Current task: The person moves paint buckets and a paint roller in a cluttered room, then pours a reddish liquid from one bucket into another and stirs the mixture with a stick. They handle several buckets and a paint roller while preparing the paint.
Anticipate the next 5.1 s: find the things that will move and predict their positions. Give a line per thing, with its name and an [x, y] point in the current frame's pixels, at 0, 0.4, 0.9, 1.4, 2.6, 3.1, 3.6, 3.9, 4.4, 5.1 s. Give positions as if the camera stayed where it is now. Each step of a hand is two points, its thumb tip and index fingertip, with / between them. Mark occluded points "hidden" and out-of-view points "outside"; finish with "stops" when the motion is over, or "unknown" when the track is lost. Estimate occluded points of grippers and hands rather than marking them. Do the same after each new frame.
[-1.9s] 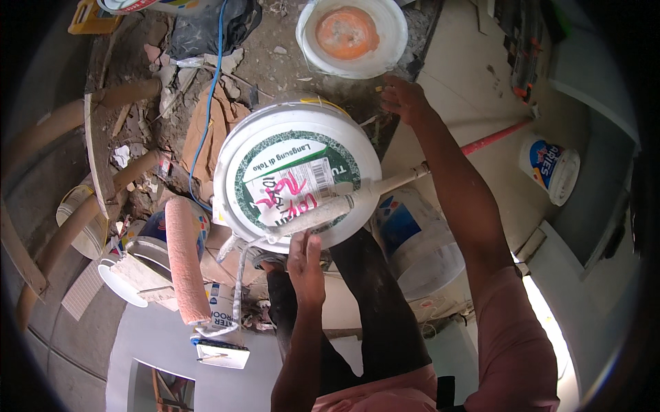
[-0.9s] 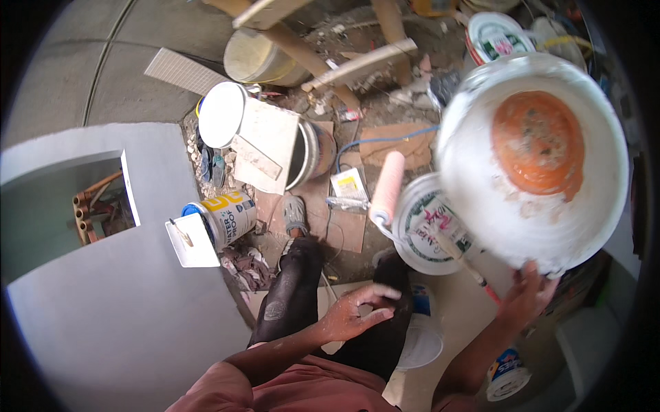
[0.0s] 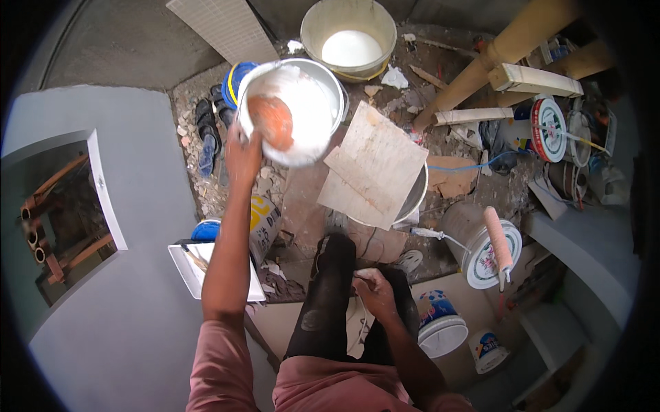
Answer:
small orange bucket coated in white paint: [289, 113] [289, 106] [293, 105] [290, 103] [380, 212] [425, 303] [432, 343] [437, 349] [442, 353] [446, 345]
left hand: [260, 131]/[249, 124] [297, 105]/[283, 98] [295, 104]/[281, 101] [264, 122]/[260, 119] [345, 254]/[347, 213] [415, 332]/[422, 310] [423, 370]/[427, 357] [426, 369]/[428, 356] [431, 366]/[436, 357] [440, 359]/[443, 351]
right hand: [358, 281]/[358, 276] [389, 299]/[389, 299] [379, 298]/[381, 297] [385, 309]/[387, 308] [391, 332]/[387, 328] [409, 356]/[405, 356] [400, 359]/[400, 358] [391, 371]/[389, 369] [414, 377]/[410, 375] [426, 342]/[421, 340]

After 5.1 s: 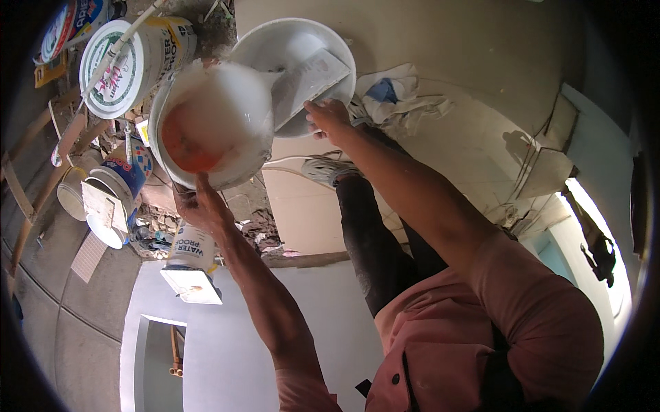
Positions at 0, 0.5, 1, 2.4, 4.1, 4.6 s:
small orange bucket coated in white paint: [211, 126] [205, 115] [209, 111] [214, 190] [250, 222] [248, 219]
flat white paint-covered stirring board: [309, 84] [307, 86] [306, 89] [316, 85] [291, 81] [286, 56]
left hand: [200, 170]/[184, 163] [194, 163]/[180, 157] [206, 157]/[177, 150] [223, 234]/[215, 232] [261, 259]/[258, 258] [260, 257]/[256, 254]
right hand: [307, 104]/[316, 107] [302, 99]/[308, 103] [306, 99]/[310, 106] [313, 96]/[319, 97] [313, 68]/[305, 69] [297, 64]/[307, 55]

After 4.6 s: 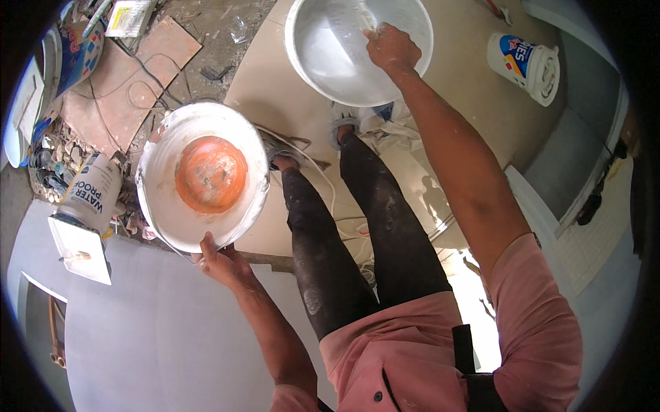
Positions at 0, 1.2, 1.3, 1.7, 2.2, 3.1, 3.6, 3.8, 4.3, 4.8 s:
small orange bucket coated in white paint: [204, 176] [163, 89] [164, 68] [161, 2] outside [167, 3] outside outside outside outside
flat white paint-covered stirring board: [363, 23] [366, 42] [364, 37] [364, 58] [371, 50] [386, 47] [374, 31] [362, 33] [378, 47] [358, 40]
left hand: [208, 235]/[198, 229] [159, 131]/[159, 129] [156, 109]/[157, 107] [153, 41]/[151, 38] [162, 38]/[164, 32] [153, 44]/[157, 36] [158, 40]/[162, 33] [158, 42]/[160, 34] [162, 38]/[165, 30] [161, 37]/[168, 28]
right hand: [372, 37]/[382, 35] [382, 39]/[388, 36] [382, 37]/[387, 30] [402, 64]/[399, 59] [393, 56]/[388, 52] [415, 45]/[414, 52] [379, 29]/[390, 27] [366, 34]/[375, 27] [413, 55]/[408, 54] [371, 46]/[372, 39]

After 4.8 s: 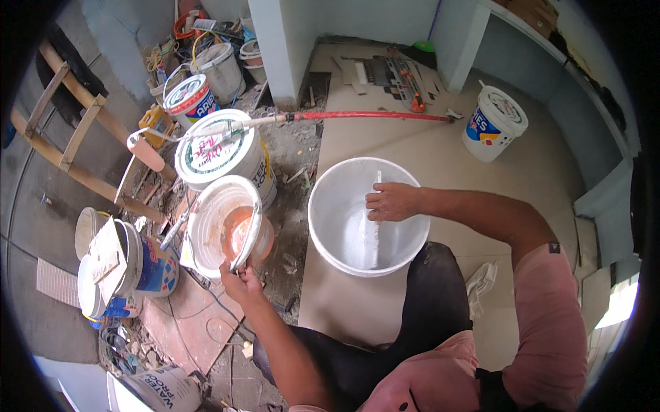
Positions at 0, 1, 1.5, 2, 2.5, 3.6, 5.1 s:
flat white paint-covered stirring board: [370, 222] [379, 215] [366, 216] [382, 215] [370, 218] [369, 218] [356, 224]
right hand: [382, 220]/[378, 214] [382, 206]/[388, 215] [369, 212]/[373, 210] [394, 206]/[392, 207] [378, 213]/[375, 211] [377, 205]/[382, 209] [374, 214]/[377, 207]

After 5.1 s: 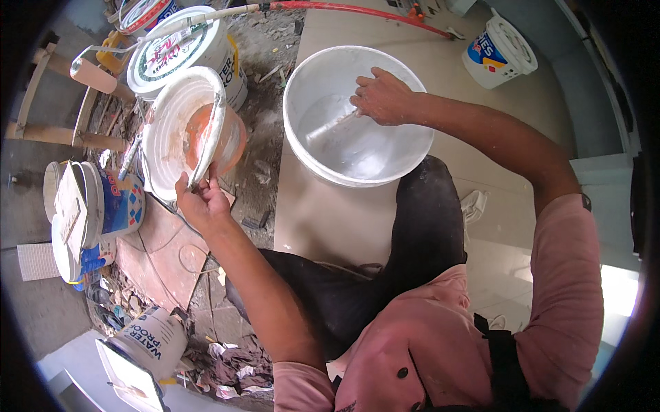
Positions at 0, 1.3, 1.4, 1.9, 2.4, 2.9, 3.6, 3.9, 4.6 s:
small orange bucket coated in white paint: [192, 134] [193, 129] [192, 130] [195, 135] [223, 152] [231, 159] [229, 170] [237, 165] [238, 179]
flat white paint-covered stirring board: [340, 124] [360, 112] [355, 112] [369, 120] [377, 112] [358, 106] [369, 128] [362, 114] [376, 119]
left hand: [182, 173]/[188, 169] [185, 171]/[190, 168] [184, 172]/[188, 169] [188, 171]/[191, 168] [214, 173]/[213, 180] [227, 181]/[229, 191] [234, 195]/[233, 206] [246, 202]/[238, 197] [234, 194]/[233, 230]
right hand: [363, 113]/[368, 105] [360, 104]/[372, 112] [352, 109]/[364, 111] [399, 97]/[397, 94] [389, 105]/[380, 97] [370, 113]/[385, 111] [370, 112]/[379, 119] [357, 98]/[367, 104] [397, 106]/[395, 103]

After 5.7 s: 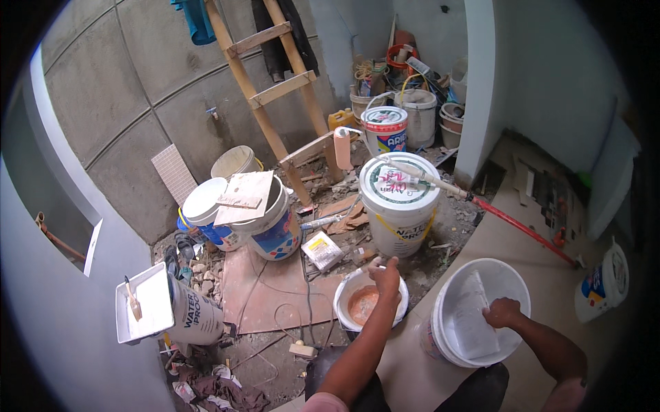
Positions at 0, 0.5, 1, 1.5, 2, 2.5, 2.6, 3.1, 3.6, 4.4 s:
flat white paint-covered stirring board: [474, 317] [485, 329] [474, 328] [472, 331] [467, 338] [464, 323] [464, 320] [482, 322] [471, 333] [490, 323]
left hand: [395, 262]/[379, 265] [399, 259]/[395, 258] [398, 261]/[395, 259] [386, 254]/[386, 255] [384, 255]/[384, 255] [389, 255]/[389, 254] [388, 255]/[388, 254] [395, 254]/[393, 253] [386, 310]/[382, 310] outside
right hand: [487, 314]/[495, 318] [499, 326]/[499, 332] [492, 318]/[493, 328] [492, 321]/[508, 330] [489, 340]/[490, 332] [484, 322]/[491, 316] [483, 321]/[491, 316] [496, 310]/[499, 319] [491, 325]/[493, 335] [511, 321]/[507, 317]

